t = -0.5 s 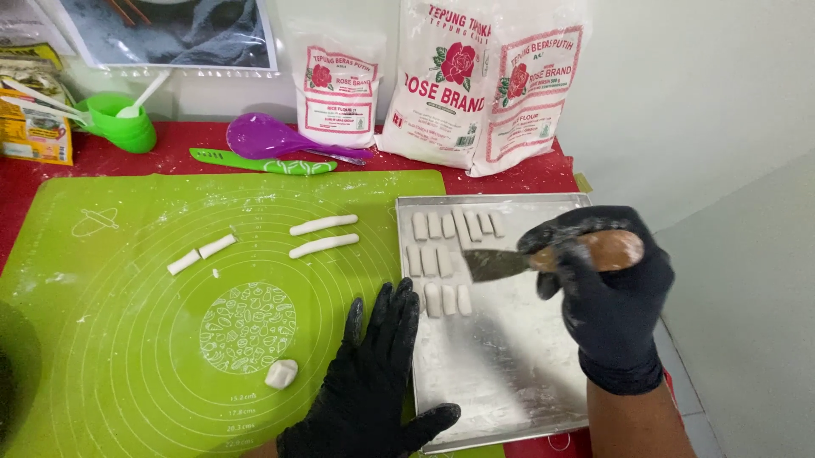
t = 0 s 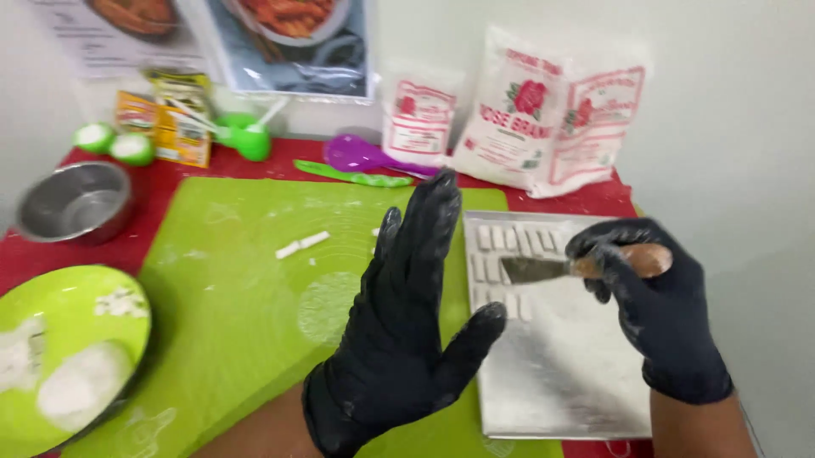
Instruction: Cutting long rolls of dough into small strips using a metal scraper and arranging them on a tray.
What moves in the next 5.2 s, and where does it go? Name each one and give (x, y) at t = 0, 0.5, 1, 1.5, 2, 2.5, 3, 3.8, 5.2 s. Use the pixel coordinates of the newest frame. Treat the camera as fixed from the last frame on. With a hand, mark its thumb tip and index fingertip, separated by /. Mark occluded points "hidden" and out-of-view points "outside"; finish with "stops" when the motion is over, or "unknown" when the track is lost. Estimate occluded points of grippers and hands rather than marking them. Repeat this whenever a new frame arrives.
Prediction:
metal scraper with wooden handle: (579, 266) (466, 296) (404, 230) (352, 236) (347, 224) (335, 235) (222, 272) (148, 279) (122, 276)
left hand: (492, 313)/(447, 212) (273, 394)/(236, 325) (323, 333)/(301, 285) (332, 324)/(281, 274) (332, 322)/(264, 251) (313, 314)/(281, 253) (296, 300)/(249, 239) (299, 302)/(270, 254) (305, 306)/(277, 257)
right hand: (597, 251)/(589, 256) (483, 308)/(481, 286) (422, 240)/(409, 215) (363, 239)/(356, 227) (360, 228)/(350, 214) (357, 245)/(340, 221) (249, 277)/(226, 255) (172, 276)/(156, 255) (146, 276)/(128, 263)

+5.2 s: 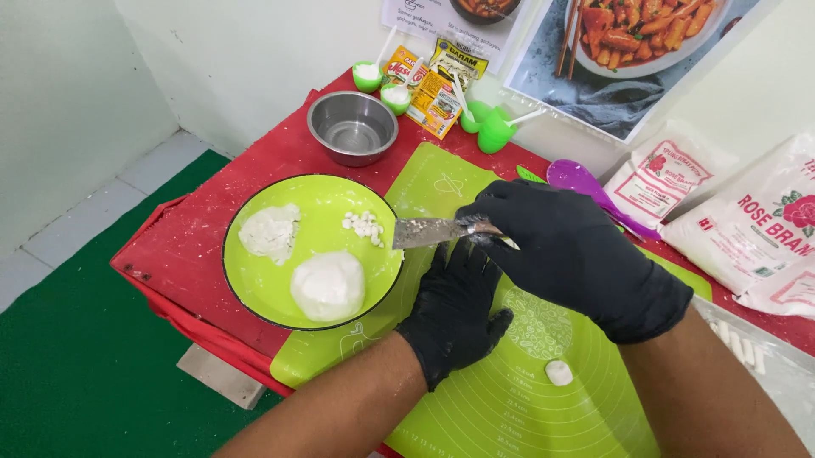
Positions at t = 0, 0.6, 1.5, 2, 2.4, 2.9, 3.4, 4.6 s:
metal scraper with wooden handle: (456, 229) (465, 232) (427, 219) (598, 214) (606, 248) (595, 246) (585, 270) (542, 281)
right hand: (480, 239)/(464, 220) (485, 238)/(476, 226) (462, 235)/(432, 210) (621, 230)/(609, 207) (631, 253)/(619, 237) (614, 250)/(603, 236) (604, 292)/(604, 277) (550, 328)/(545, 291)

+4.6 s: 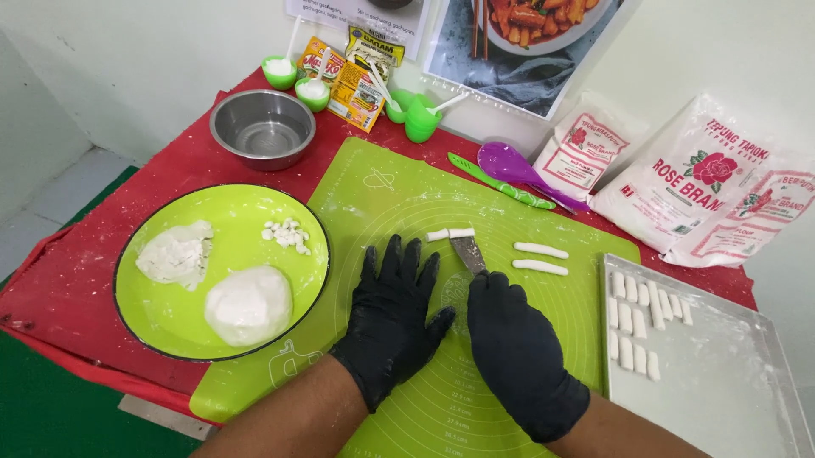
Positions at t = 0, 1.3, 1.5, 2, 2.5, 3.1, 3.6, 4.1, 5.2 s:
metal scraper with wooden handle: (479, 267) (488, 254) (492, 246) (656, 280) (658, 256) (534, 227) (535, 221) (535, 217) (526, 228)
short white dough strip: (461, 233) (458, 225) (464, 212) (529, 241) stops
right hand: (492, 313)/(483, 277) (500, 282)/(497, 269) (503, 277)/(502, 255) (678, 315)/(665, 281) (629, 270)/(633, 247) (536, 252)/(528, 231) (537, 241)/(526, 229) stops

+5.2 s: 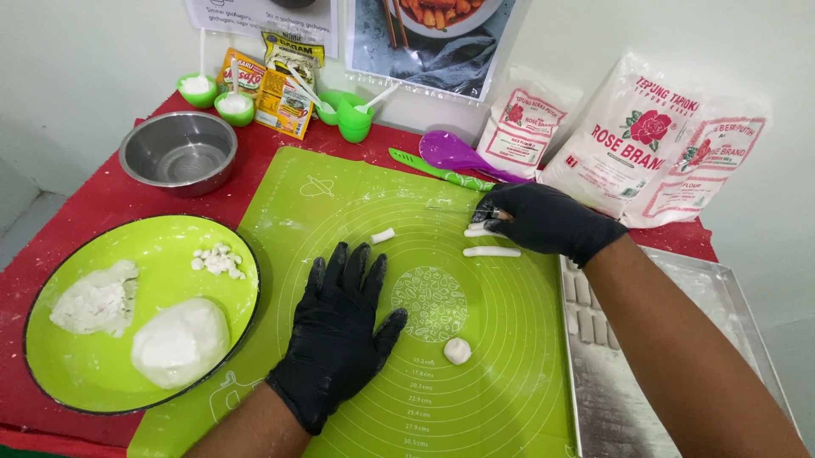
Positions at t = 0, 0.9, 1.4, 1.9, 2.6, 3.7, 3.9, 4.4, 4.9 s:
metal scraper with wooden handle: (474, 212) (470, 214) (466, 210) (467, 215) (465, 210) (453, 199) (448, 203) (447, 211) (430, 184)
short white dough strip: (476, 226) (478, 225) (478, 224) (477, 226) (473, 224) (466, 222) (460, 226) (448, 217) (435, 208)
right hand: (482, 226)/(475, 214) (495, 223)/(475, 212) (498, 216)/(473, 205) (493, 219)/(475, 212) (475, 223)/(480, 212) (468, 214)/(467, 205) (458, 221)/(469, 211) (457, 227)/(459, 211) (436, 205)/(438, 191)

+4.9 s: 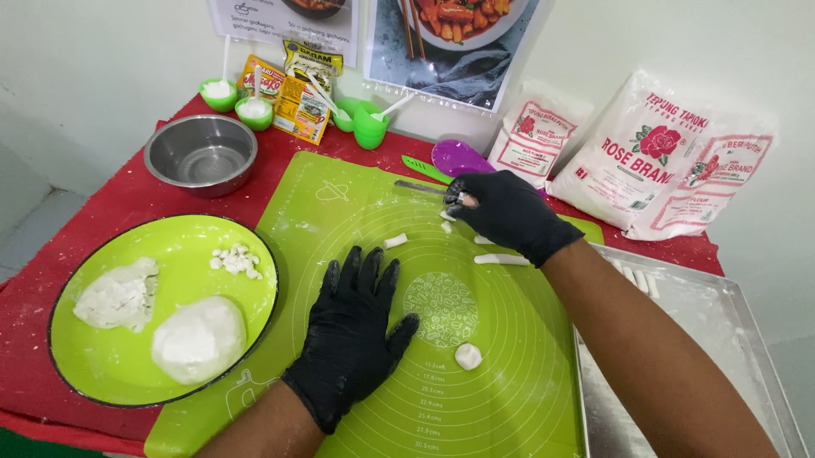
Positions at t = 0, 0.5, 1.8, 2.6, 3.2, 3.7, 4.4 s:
metal scraper with wooden handle: (443, 192) (461, 205) (444, 215) (435, 242) (598, 270) (668, 368) (677, 377)
short white dough strip: (396, 240) (396, 240) (396, 240) (391, 244) (553, 236) (644, 339) (659, 343)
left hand: (413, 317)/(395, 262) (411, 313)/(384, 254) (404, 295)/(380, 244) (406, 295)/(376, 241) (407, 304)/(389, 245) (404, 314)/(391, 252) (402, 318)/(391, 253)
right hand: (448, 212)/(451, 199) (486, 216)/(465, 186) (463, 216)/(455, 204) (448, 248)/(439, 230) (618, 300)/(586, 254) (687, 427)/(662, 355) (689, 438)/(673, 359)

